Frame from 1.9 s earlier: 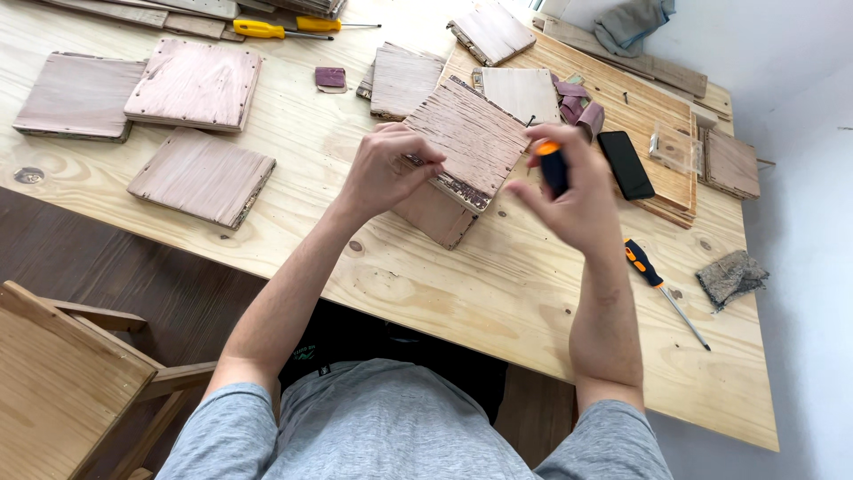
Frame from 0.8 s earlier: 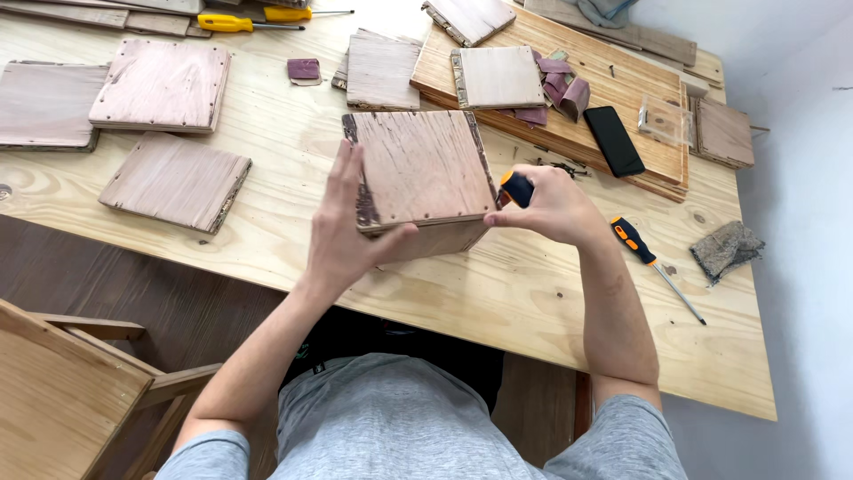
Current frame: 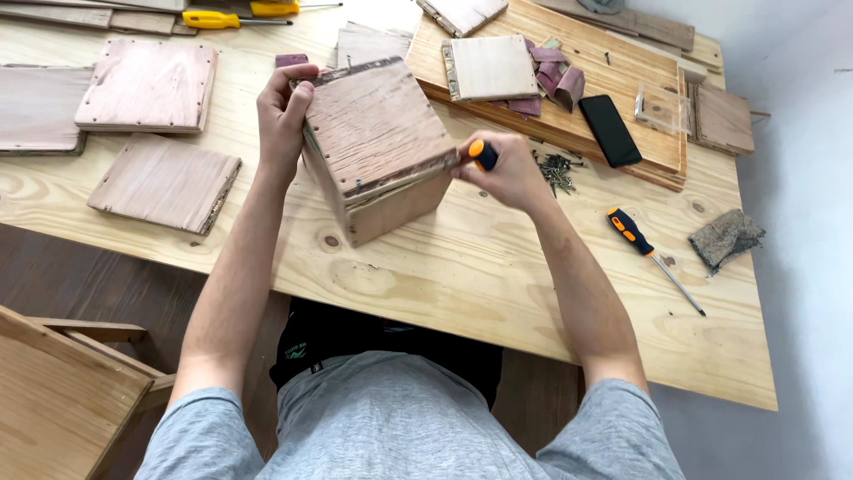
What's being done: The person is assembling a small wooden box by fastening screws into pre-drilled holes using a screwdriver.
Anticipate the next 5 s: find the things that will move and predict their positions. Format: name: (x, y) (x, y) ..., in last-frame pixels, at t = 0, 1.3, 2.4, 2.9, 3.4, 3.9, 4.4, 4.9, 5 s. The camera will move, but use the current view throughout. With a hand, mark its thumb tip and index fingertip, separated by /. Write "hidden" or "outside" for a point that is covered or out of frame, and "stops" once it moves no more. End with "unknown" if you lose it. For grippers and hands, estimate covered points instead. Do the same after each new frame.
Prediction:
small plywood box: (378, 147) (376, 150) (374, 153) (375, 153) (378, 158) (414, 164) (410, 159) (401, 134) (401, 135)
black and orange screwdriver: (484, 157) (508, 70) (483, 70) (522, 99) (480, 191) (532, 186) (510, 179) (532, 117) (539, 114)
left hand: (305, 84)/(316, 71) (309, 90)/(313, 76) (308, 94)/(312, 78) (309, 101)/(312, 77) (337, 187)/(302, 154) (364, 175)/(332, 106) (348, 138)/(341, 103) (384, 172)/(358, 128) (384, 171)/(365, 136)
right hand: (450, 174)/(457, 162) outside (517, 30)/outside (501, 85)/(485, 109) (437, 216)/(445, 151) (499, 199)/(512, 140) (466, 174)/(503, 137) (515, 78)/(522, 68) (573, 51)/(564, 29)

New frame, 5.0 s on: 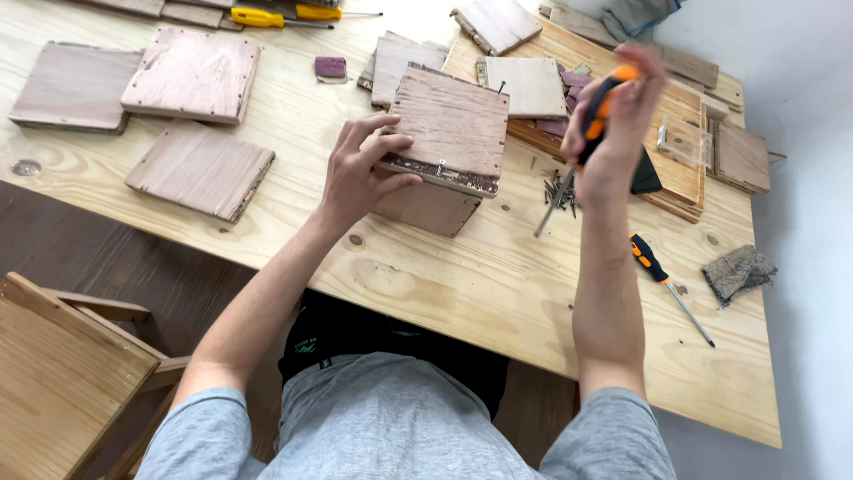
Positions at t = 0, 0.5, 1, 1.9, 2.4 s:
black and orange screwdriver: (586, 136) (527, 49) (508, 36) (496, 31) (469, 40)
right hand: (629, 80)/(619, 59) outside outside outside outside

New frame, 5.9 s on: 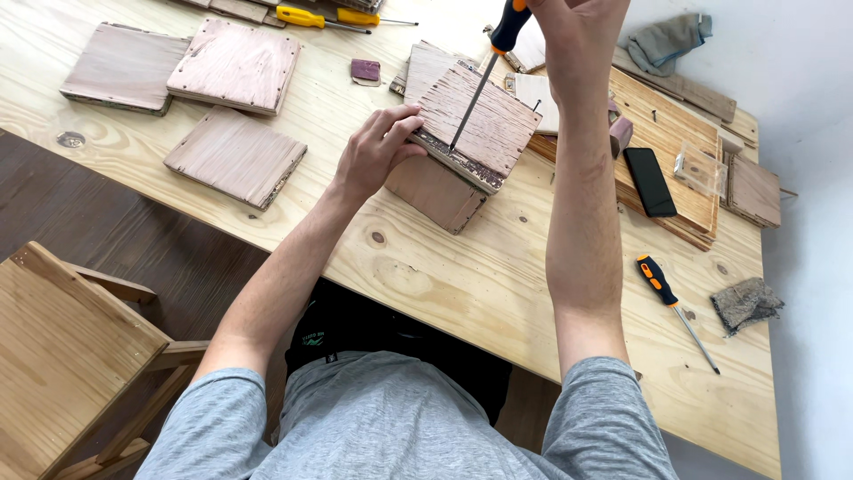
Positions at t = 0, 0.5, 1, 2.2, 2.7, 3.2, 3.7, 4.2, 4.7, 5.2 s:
black and orange screwdriver: hidden hidden (496, 53) hidden hidden (515, 55) (517, 45) (693, 74) (547, 204) (544, 107)
left hand: (425, 145)/(420, 121) (424, 143)/(419, 121) (424, 144)/(418, 122) (433, 154)/(419, 134) (431, 146)/(430, 126) (480, 189)/(464, 142) (481, 185)/(465, 139) (434, 140)/(430, 109) (452, 88)/(453, 93) (413, 145)/(387, 125)

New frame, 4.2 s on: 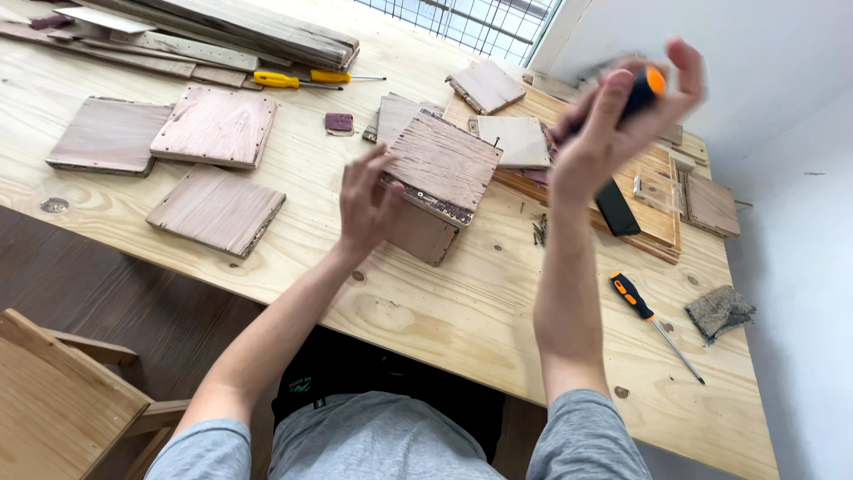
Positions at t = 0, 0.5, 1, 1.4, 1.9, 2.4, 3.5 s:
small plywood box: (435, 181) (432, 182) (425, 180) (425, 202) (452, 192) (420, 182) (387, 194)
black and orange screwdriver: (606, 112) (515, 232) (498, 146) (526, 199) (534, 223) (570, 213) (560, 270)
left hand: (402, 181)/(397, 154) (416, 134)/(420, 138) (385, 188)/(360, 171) (388, 245)/(355, 209) (403, 174)/(388, 145) (410, 170)/(394, 142) (478, 182)/(477, 183)
right hand: (630, 66)/(665, 49) (480, 188)/(485, 209) (468, 163)/(457, 122) (464, 195)/(494, 164) (506, 214)/(519, 195) (553, 193)/(548, 197) (569, 286)/(570, 267)

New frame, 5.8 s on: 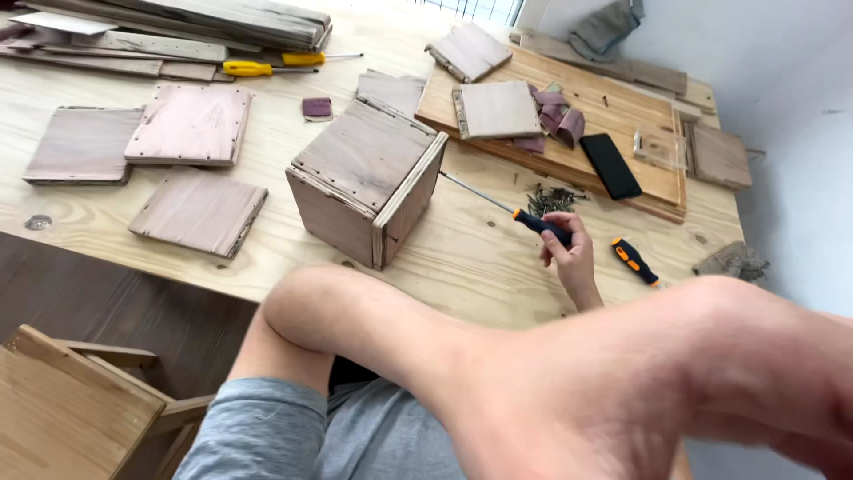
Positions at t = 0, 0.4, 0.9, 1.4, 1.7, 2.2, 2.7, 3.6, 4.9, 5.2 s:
left hand: (651, 363)/(669, 338) (725, 451)/(743, 431) (717, 435)/(729, 421) (694, 434)/(703, 426) (726, 429)/(733, 425) (597, 129)/(598, 131) (443, 149)/(421, 151) (444, 150)/(429, 151) (443, 144)/(432, 147) (433, 127)/(421, 132)

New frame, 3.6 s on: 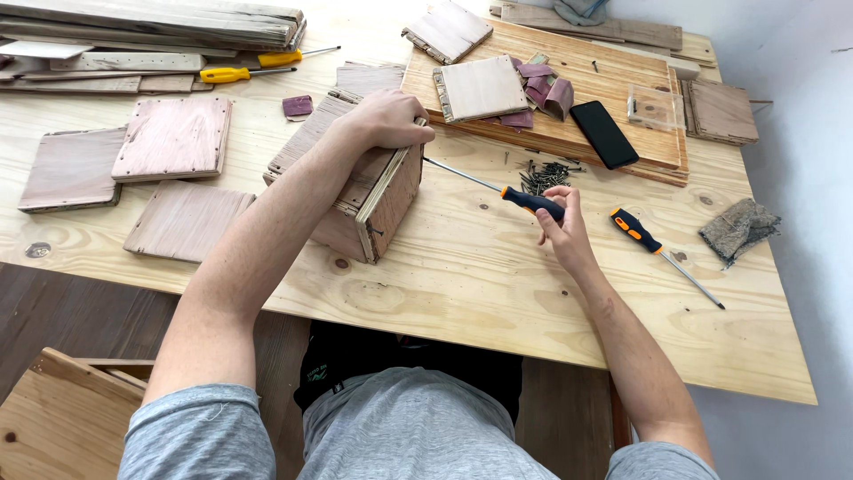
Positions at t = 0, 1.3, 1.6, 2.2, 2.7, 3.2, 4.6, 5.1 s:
small plywood box: (348, 173) (347, 175) (346, 166) (348, 156) stops
black and orange screwdriver: (508, 193) (515, 188) (513, 201) (489, 228) (488, 230) (486, 237) (515, 218) (513, 217)
left hand: (429, 132)/(414, 134) (427, 126)/(417, 130) (416, 108)/(404, 116) (428, 136)/(420, 104) (407, 148)/(417, 125) stops
right hand: (540, 205)/(545, 198) (551, 198)/(549, 198) (555, 204)/(547, 203) (529, 221)/(522, 223) (527, 223)/(521, 225) (524, 239)/(523, 239) (554, 227)/(549, 217) (554, 227)/(548, 216)

